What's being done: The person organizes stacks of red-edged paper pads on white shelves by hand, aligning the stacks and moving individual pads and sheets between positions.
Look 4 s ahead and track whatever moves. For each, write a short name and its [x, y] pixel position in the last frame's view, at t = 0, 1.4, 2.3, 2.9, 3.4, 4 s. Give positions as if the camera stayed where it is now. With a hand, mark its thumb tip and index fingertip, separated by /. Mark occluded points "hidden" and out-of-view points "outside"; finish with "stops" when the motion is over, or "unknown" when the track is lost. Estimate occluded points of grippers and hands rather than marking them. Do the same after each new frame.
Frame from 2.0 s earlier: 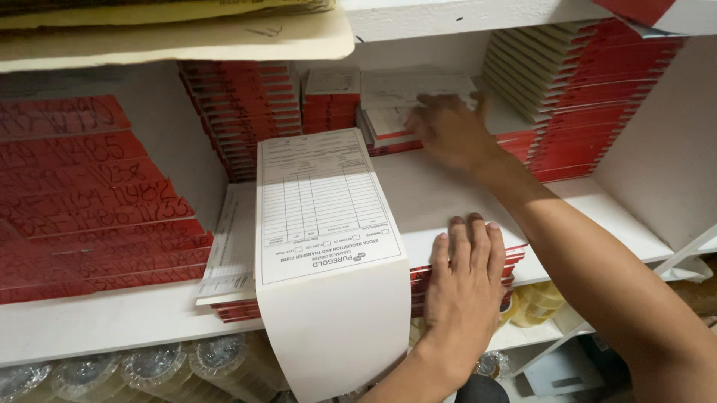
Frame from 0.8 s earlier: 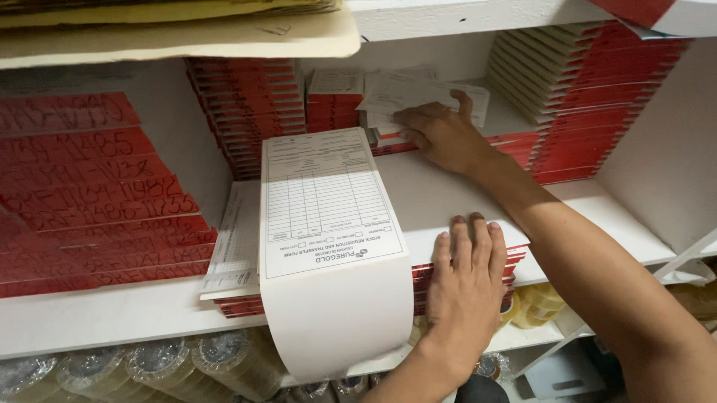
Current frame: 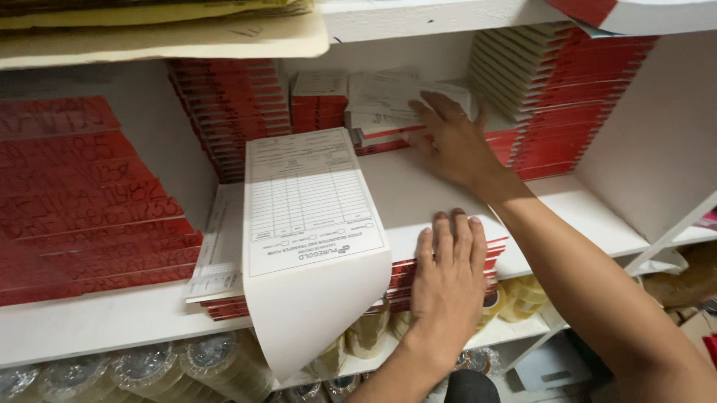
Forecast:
left hand: [489, 280]/[475, 224] [573, 26]/[568, 47] [544, 31]/[541, 55] [550, 10]/[554, 20] [550, 10]/[556, 20] [553, 12]/[561, 30]
right hand: [412, 144]/[413, 112] [575, 201]/[561, 197] [571, 199]/[559, 195] stops

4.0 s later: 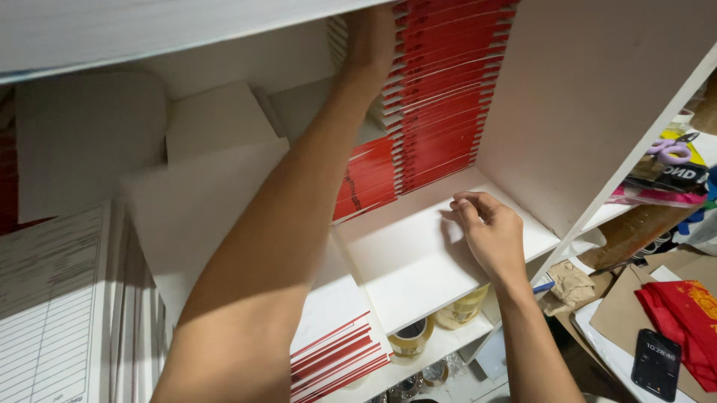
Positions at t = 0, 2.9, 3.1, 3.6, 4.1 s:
right hand: [465, 209]/[455, 207] [475, 207]/[462, 206] [472, 208]/[459, 206] [364, 272]/[356, 273] [367, 242]/[359, 239]

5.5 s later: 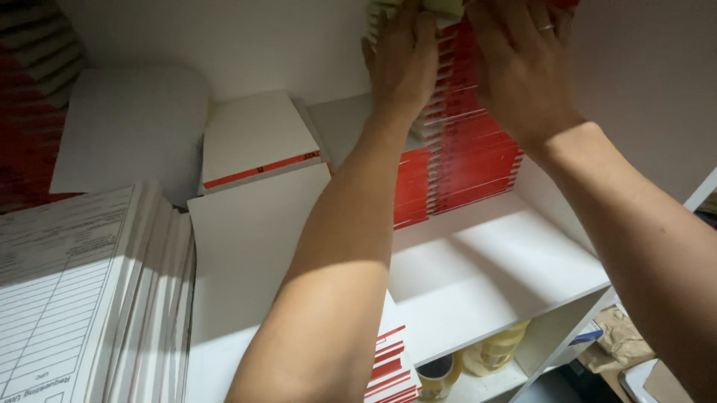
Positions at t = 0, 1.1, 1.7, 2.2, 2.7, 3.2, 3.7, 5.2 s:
red-edged paper pad: [431, 9] [421, 9] [406, 0] [426, 17] [430, 25] hidden hidden hidden
left hand: [423, 27]/[439, 21] [406, 17]/[417, 10] [405, 16]/[419, 15] [403, 17]/[407, 18] [410, 9]/[384, 23] [433, 29]/[452, 62] [403, 48]/[427, 80] [492, 14]/[481, 19]
right hand: [481, 55]/[469, 6] [462, 63]/[437, 37] [461, 45]/[436, 41] [461, 104]/[456, 72] [473, 236]/[472, 192] [477, 230]/[477, 208] [471, 230]/[476, 222] [482, 228]/[481, 215]

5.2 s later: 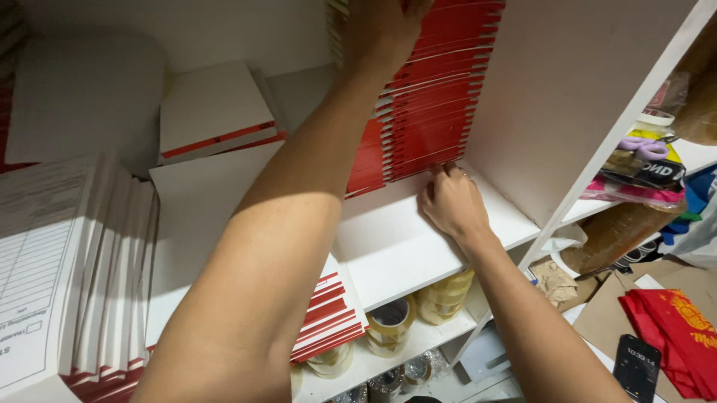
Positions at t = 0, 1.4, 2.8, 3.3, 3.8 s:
red-edged paper pad: hidden [459, 192] [398, 274] stops
left hand: outside [458, 275]/[442, 250] outside outside outside
right hand: [433, 194]/[433, 183] [507, 205]/[508, 194] unknown

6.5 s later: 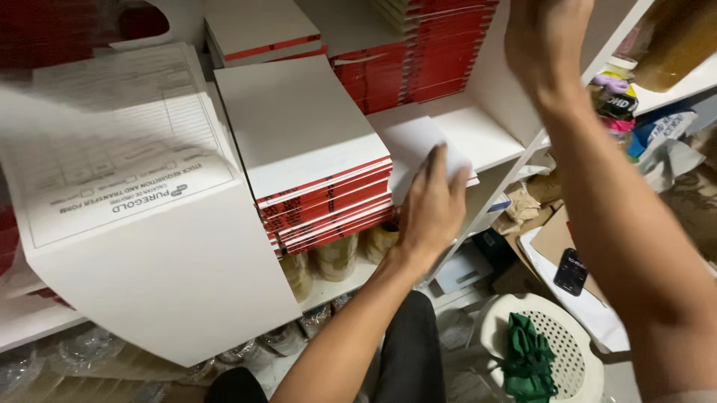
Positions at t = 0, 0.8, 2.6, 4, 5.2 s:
left hand: [469, 176]/[446, 148] [451, 203]/[440, 166] [427, 203]/[426, 202] [464, 186]/[425, 175] [439, 197]/[427, 169]
right hand: outside/[538, 8] [439, 209]/[436, 201] unknown

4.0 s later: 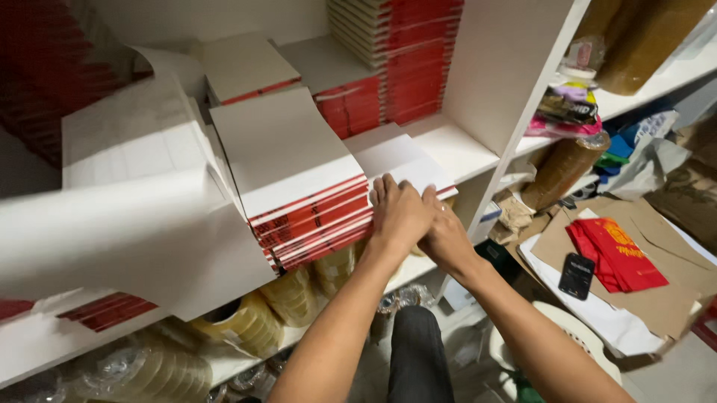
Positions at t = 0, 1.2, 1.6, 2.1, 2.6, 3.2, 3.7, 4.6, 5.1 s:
red-edged paper pad: hidden hidden hidden outside [362, 151] [382, 166] [387, 162] stops
left hand: [435, 194]/[403, 188] [420, 207]/[408, 183] [422, 212]/[407, 184] [423, 207]/[410, 180] [436, 260]/[421, 233] [406, 217]/[401, 216] [409, 211]/[407, 220] [407, 216]/[404, 225] [394, 136]/[395, 141]
right hand: [417, 229]/[412, 227] outside outside [474, 10]/[472, 1] [427, 190]/[418, 174] [425, 198]/[431, 180] [422, 74]/[423, 50] unknown

